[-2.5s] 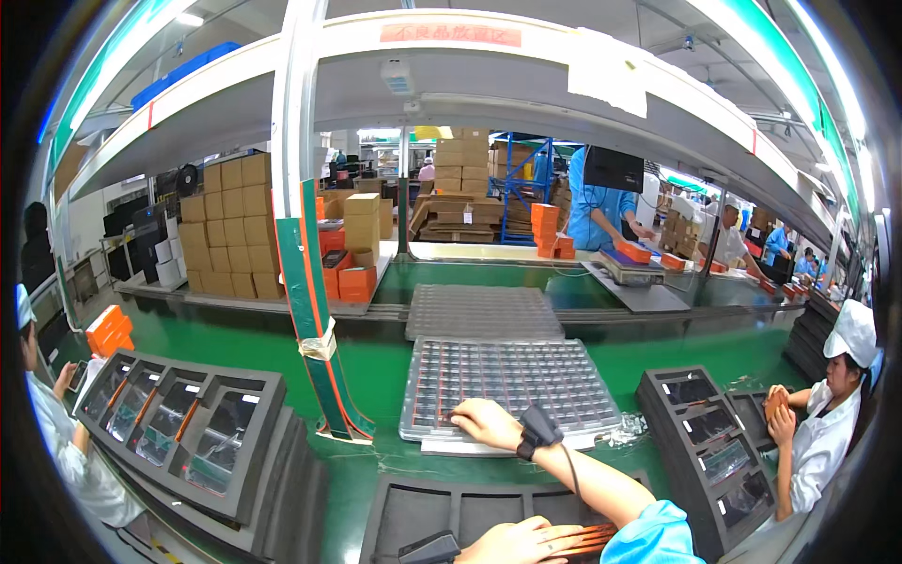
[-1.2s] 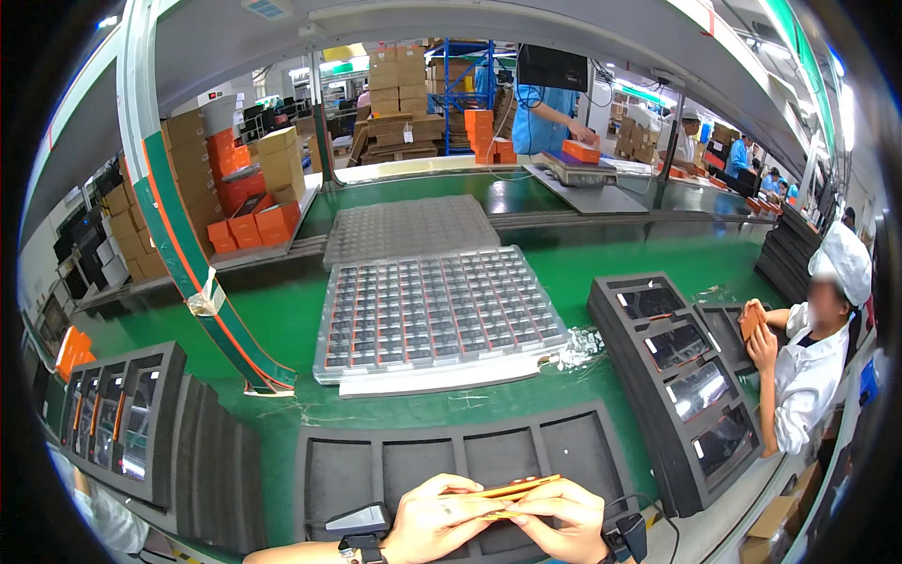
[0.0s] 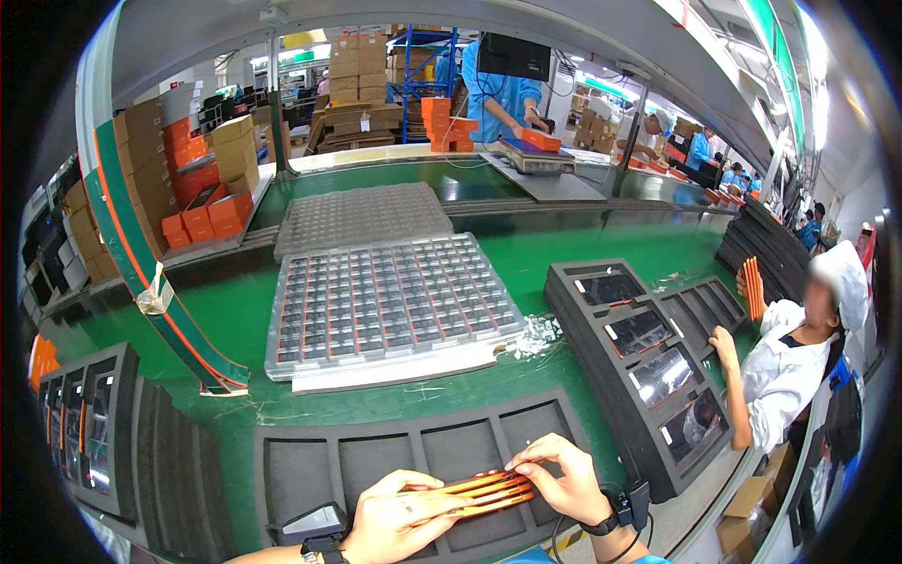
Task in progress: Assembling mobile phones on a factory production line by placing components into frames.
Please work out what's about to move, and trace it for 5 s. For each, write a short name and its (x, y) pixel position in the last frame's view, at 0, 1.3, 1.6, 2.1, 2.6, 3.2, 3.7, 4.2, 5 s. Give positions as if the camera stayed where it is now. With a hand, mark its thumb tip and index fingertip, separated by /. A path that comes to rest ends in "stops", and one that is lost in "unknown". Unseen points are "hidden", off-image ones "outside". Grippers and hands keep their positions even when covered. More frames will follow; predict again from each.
right hand: (519, 465)/(524, 453) (533, 488)/(510, 480) (539, 483)/(525, 475) (526, 460)/(511, 451) (523, 474)/(508, 463) (539, 477)/(510, 462) (486, 510)/(489, 501) (530, 491)/(541, 485) (513, 476)/(513, 467)

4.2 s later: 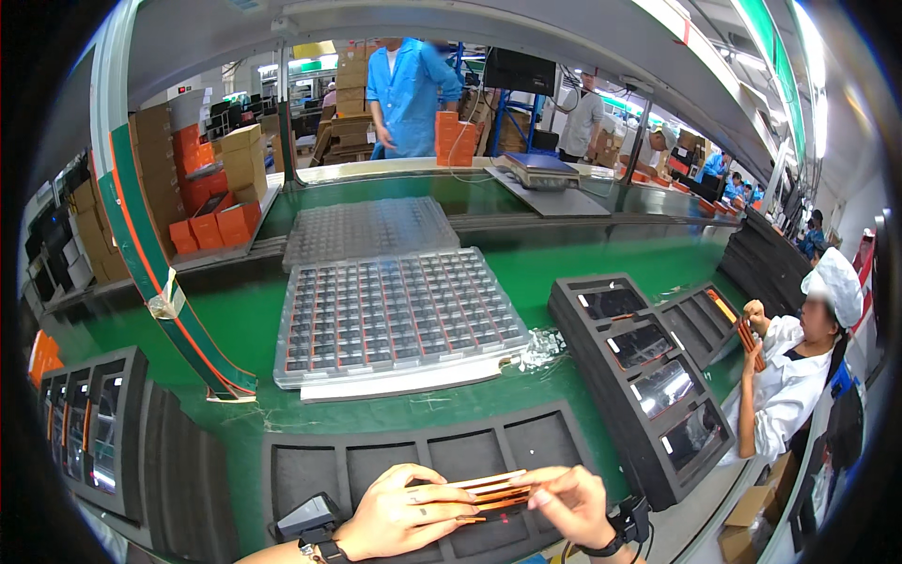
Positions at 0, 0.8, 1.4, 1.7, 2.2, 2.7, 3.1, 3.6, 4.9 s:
bunch of orange-framed phones: (488, 493) (487, 489) (480, 491) (482, 489) (487, 487) (485, 485) (485, 487) (470, 481) (488, 484)
right hand: (532, 497)/(543, 492) (515, 484)/(515, 474) (490, 509)/(490, 488) (506, 504)/(517, 501) (527, 476)/(536, 465) (521, 483)/(525, 476) (502, 515)/(513, 489) (464, 515)/(470, 507) (514, 510)/(517, 497)

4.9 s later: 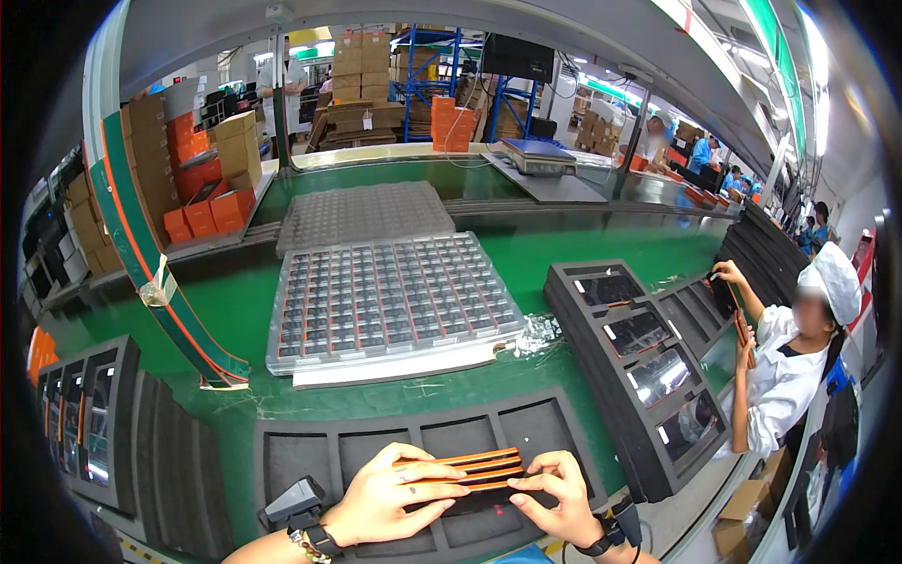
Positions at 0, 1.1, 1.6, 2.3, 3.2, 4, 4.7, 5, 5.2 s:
bunch of orange-framed phones: (482, 472) (429, 470) (425, 492) (435, 491) (449, 492) (660, 348) stops
black foam tray: (423, 477) (423, 477) (423, 477) (423, 477) (438, 483) (658, 348) stops
left hand: (449, 503)/(469, 490) (400, 478)/(403, 466) (363, 501)/(353, 497) (296, 504)/(276, 477) (192, 515)/(210, 516) (595, 292)/(554, 283) (255, 461)/(248, 444) (154, 510)/(108, 480) (160, 484)/(120, 471)
right hand: (509, 500)/(512, 486) (441, 486)/(428, 467) (482, 491)/(491, 451) (549, 478)/(564, 436) outside/(613, 517) (698, 464)/(707, 448) (681, 485)/(669, 486) unknown

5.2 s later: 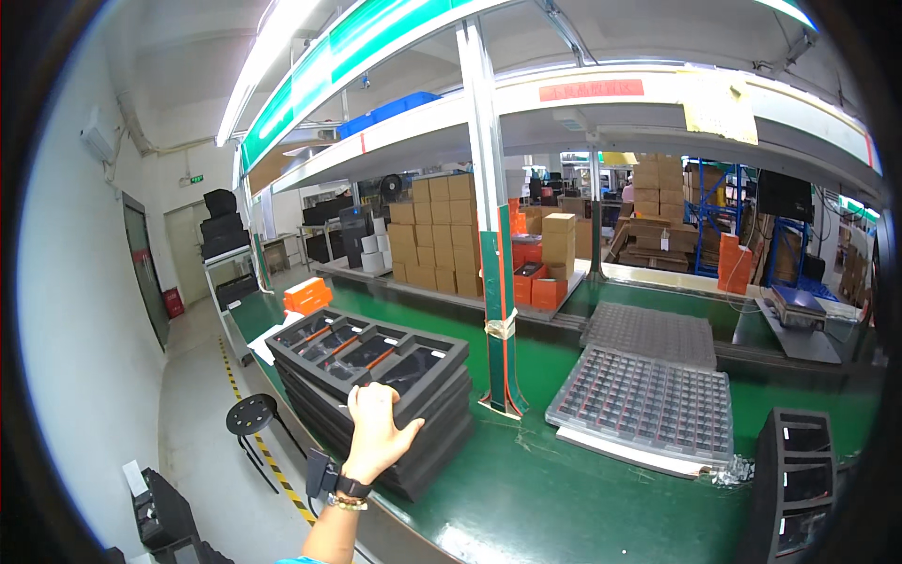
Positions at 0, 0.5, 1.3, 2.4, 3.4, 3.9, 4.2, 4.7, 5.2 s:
black foam tray: (364, 355) (474, 489) (692, 528) (710, 512) stops
bunch of orange-framed phones: (358, 354) (473, 489) (697, 521) (719, 516) (719, 516) (719, 516) (719, 516) (681, 469) (691, 514)
left hand: (421, 429)/(399, 404) outside outside (471, 499)/(484, 482) (530, 465)/(530, 429) (549, 505)/(545, 475) (548, 495)/(549, 483) (566, 482)/(571, 483) (607, 520)/(606, 530)
right hand: outside outside outside/(605, 563) outside outside stops

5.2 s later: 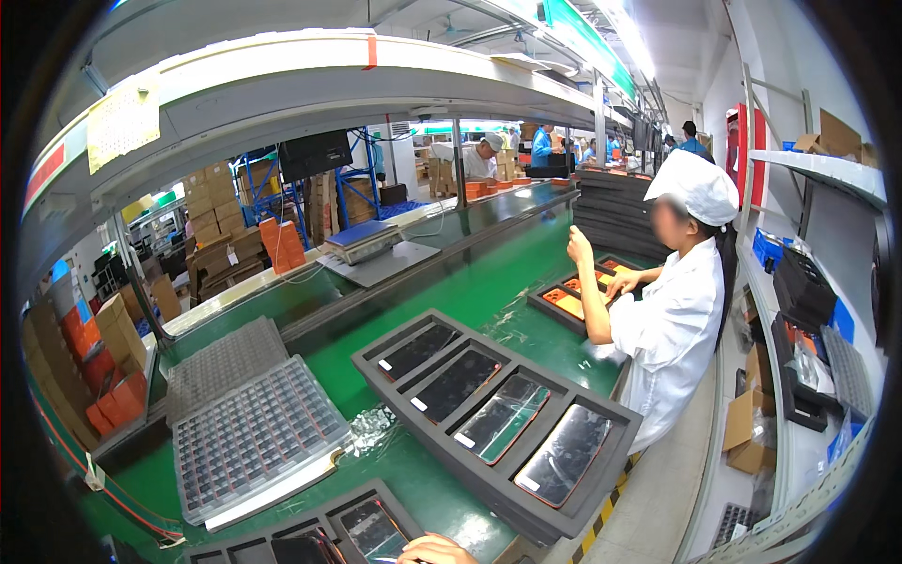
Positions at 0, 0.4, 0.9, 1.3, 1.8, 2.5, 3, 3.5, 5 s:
bunch of orange-framed phones: (303, 551) (334, 553) (365, 544) (383, 540) outside outside outside (315, 563) (334, 561)
left hand: outside outside (362, 549)/(376, 553) (376, 526)/(390, 525) (314, 563)/outside outside outside/(321, 547) outside/(299, 559) outside/(307, 561)
right hand: outside/(406, 563) (412, 559)/(410, 556) (422, 550)/(417, 533) (436, 545)/(420, 534) (430, 546)/(417, 545) (440, 540)/(425, 543) (332, 526)/(322, 520) (299, 538)/(292, 536) (210, 467)/(213, 466)

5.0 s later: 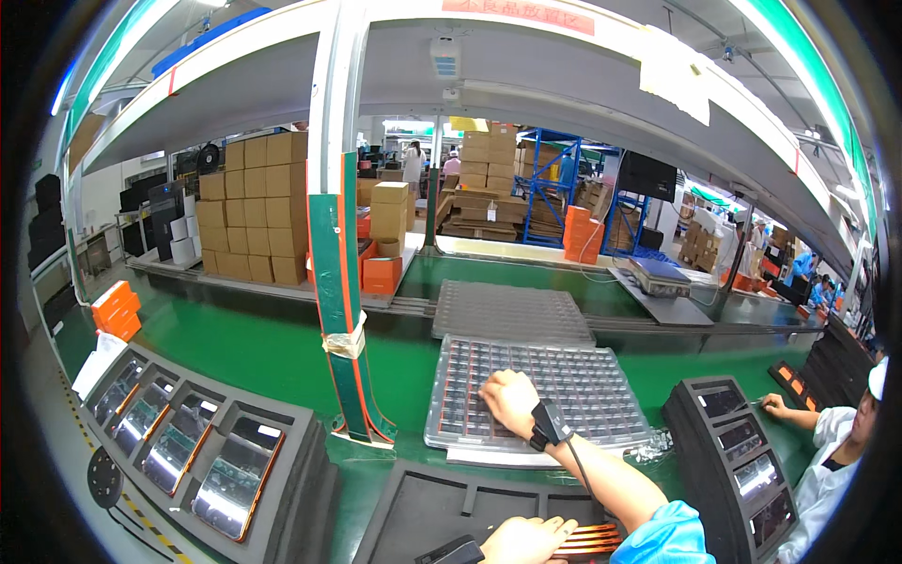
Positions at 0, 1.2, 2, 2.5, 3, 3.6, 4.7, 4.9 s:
bunch of orange-framed phones: (585, 540) (568, 542) (593, 552) hidden hidden (591, 552) (599, 551) (605, 550)
left hand: (563, 563)/(567, 532) (561, 563)/(564, 529) outside/(578, 535) (579, 556)/(590, 533) (575, 559)/(591, 545) (569, 562)/(572, 554) outside/(583, 557) outside/(586, 560)
right hand: (483, 398)/(484, 398) (474, 392)/(478, 388) (599, 541)/(604, 532) (585, 555)/(585, 547) (583, 563)/(587, 556) (601, 555)/(602, 550) (626, 543)/(634, 547) (632, 535)/(646, 533)

